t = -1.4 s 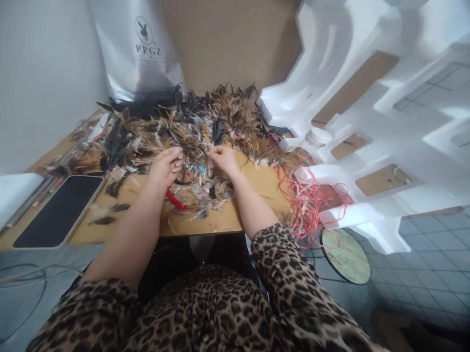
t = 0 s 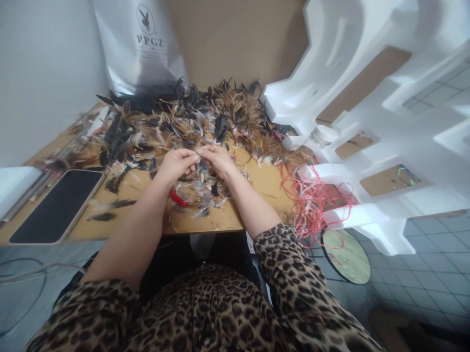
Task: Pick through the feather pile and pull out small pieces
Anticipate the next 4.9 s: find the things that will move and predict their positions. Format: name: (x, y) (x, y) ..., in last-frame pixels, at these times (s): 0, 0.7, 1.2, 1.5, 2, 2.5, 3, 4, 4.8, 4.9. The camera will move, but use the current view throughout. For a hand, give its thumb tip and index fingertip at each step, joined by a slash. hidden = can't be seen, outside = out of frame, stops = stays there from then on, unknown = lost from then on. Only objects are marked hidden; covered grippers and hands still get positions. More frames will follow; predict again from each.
small bunch of brown feathers: (195, 146) (183, 141) (184, 141) (198, 146) (198, 146) (196, 145) (196, 145) (178, 139) (195, 147) (196, 147)
left hand: (199, 158)/(198, 159) (189, 148)/(187, 148) (190, 150)/(189, 149) (195, 156)/(195, 154) (196, 156)/(196, 153) (195, 155)/(195, 152) (198, 157)/(199, 156) (184, 146)/(183, 147) (196, 155)/(195, 153) (198, 156)/(198, 154)
right hand: (197, 149)/(200, 153) (199, 160)/(206, 166) (204, 153)/(205, 156) (209, 140)/(210, 144) (207, 140)/(207, 143) (198, 150)/(200, 151) (198, 149)/(203, 153) (199, 156)/(200, 157) (204, 142)/(207, 149) (203, 142)/(206, 149)

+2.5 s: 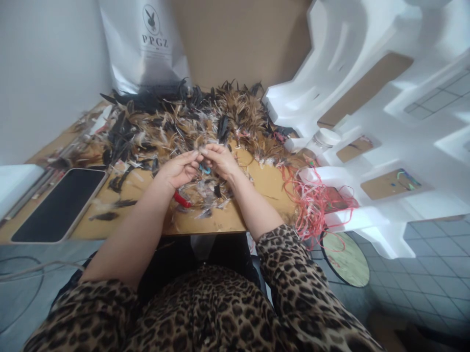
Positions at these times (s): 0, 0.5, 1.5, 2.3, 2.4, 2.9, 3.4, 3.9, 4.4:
small bunch of brown feathers: (200, 146) (200, 146) (182, 139) (199, 148) (200, 148) (198, 147) (196, 146) (198, 146) (181, 139)
left hand: (199, 156)/(199, 152) (202, 158)/(203, 157) (188, 146)/(187, 147) (200, 155)/(198, 154) (201, 157)/(201, 155) (200, 157)/(201, 155) (198, 158)/(199, 154) (203, 159)/(202, 157) (188, 147)/(187, 148)
right hand: (202, 151)/(204, 152) (202, 150)/(206, 154) (202, 157)/(203, 158) (208, 143)/(210, 150) (207, 143)/(210, 150) (203, 144)/(206, 151) (200, 152)/(202, 154) (201, 151)/(204, 154) (206, 171)/(206, 172)

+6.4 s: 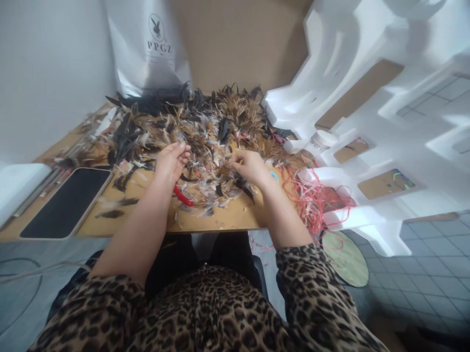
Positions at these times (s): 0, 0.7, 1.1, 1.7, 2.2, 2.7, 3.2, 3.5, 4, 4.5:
small bunch of brown feathers: (181, 138) (184, 139) (191, 142) (194, 147) (192, 143) (197, 144) (197, 144) (198, 144) (200, 145) (201, 148)
left hand: (186, 145)/(183, 145) (189, 147)/(187, 146) (194, 150)/(193, 148) (199, 153)/(196, 152) (193, 148)/(191, 148) (200, 154)/(199, 153) (198, 154)/(195, 151) (199, 155)/(195, 151) (202, 158)/(200, 154) (203, 161)/(204, 160)
right hand: (233, 164)/(232, 166) (211, 141)/(211, 143) (208, 144)/(210, 145) (200, 160)/(202, 162) (201, 152)/(204, 155) (201, 151)/(202, 153) (202, 148)/(206, 153) (204, 149)/(207, 152) (201, 149)/(207, 155) (201, 152)/(208, 157)

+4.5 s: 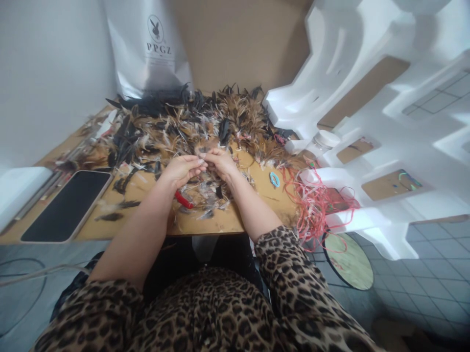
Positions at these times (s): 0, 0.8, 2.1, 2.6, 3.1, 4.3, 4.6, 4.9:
small bunch of brown feathers: (201, 150) (195, 150) (190, 143) (190, 144) (194, 145) (199, 147) (198, 147) (188, 142)
left hand: (203, 163)/(204, 161) (198, 158)/(196, 156) (193, 152)/(191, 152) (193, 152)/(191, 151) (197, 153)/(194, 156) (202, 158)/(201, 158) (202, 158)/(201, 159) (192, 150)/(192, 152)
right hand: (200, 154)/(208, 158) (197, 159)/(201, 161) (207, 149)/(204, 151) (199, 156)/(197, 155) (196, 157)/(198, 160) (202, 149)/(205, 152) stops

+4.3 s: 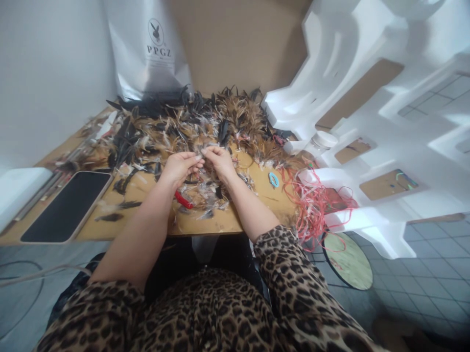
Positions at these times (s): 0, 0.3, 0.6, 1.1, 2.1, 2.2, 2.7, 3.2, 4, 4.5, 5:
small bunch of brown feathers: (199, 148) (198, 148) (187, 142) (180, 141) (184, 137) (189, 140) (196, 145) (193, 144) (198, 148) (184, 143) (183, 143)
left hand: (202, 159)/(201, 159) (201, 159)/(201, 160) (192, 150)/(192, 153) (184, 146)/(183, 149) (192, 149)/(190, 149) (194, 152)/(192, 149) (198, 155)/(196, 156) (194, 152)/(194, 153) (202, 161)/(203, 161) (187, 148)/(185, 152) (186, 147)/(183, 152)
right hand: (202, 150)/(204, 153) (200, 152)/(202, 155) (203, 151)/(203, 153) (203, 163)/(201, 162) (207, 155)/(205, 155) (207, 156)/(204, 157) (209, 152)/(206, 152) (200, 151)/(201, 153) (201, 153)/(206, 157) (199, 164)/(199, 164) (204, 159)/(203, 163)

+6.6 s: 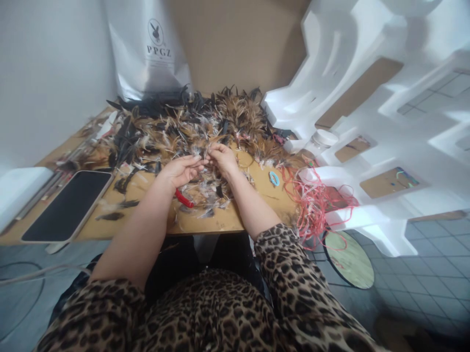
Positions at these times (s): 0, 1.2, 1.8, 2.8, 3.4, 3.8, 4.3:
small bunch of brown feathers: (202, 152) (200, 146) (199, 148) (183, 141) (193, 147) (199, 147) (199, 150)
left hand: (200, 159)/(201, 158) (203, 158)/(204, 158) (202, 158)/(202, 158) (187, 148)/(186, 149) (195, 157)/(196, 155) (201, 160)/(198, 160) (202, 161)/(200, 164)
right hand: (208, 150)/(211, 150) (203, 150)/(205, 153) (202, 149)/(205, 152) (198, 168)/(198, 164) (202, 162)/(199, 161) (204, 157)/(203, 158) (204, 156)/(204, 159)

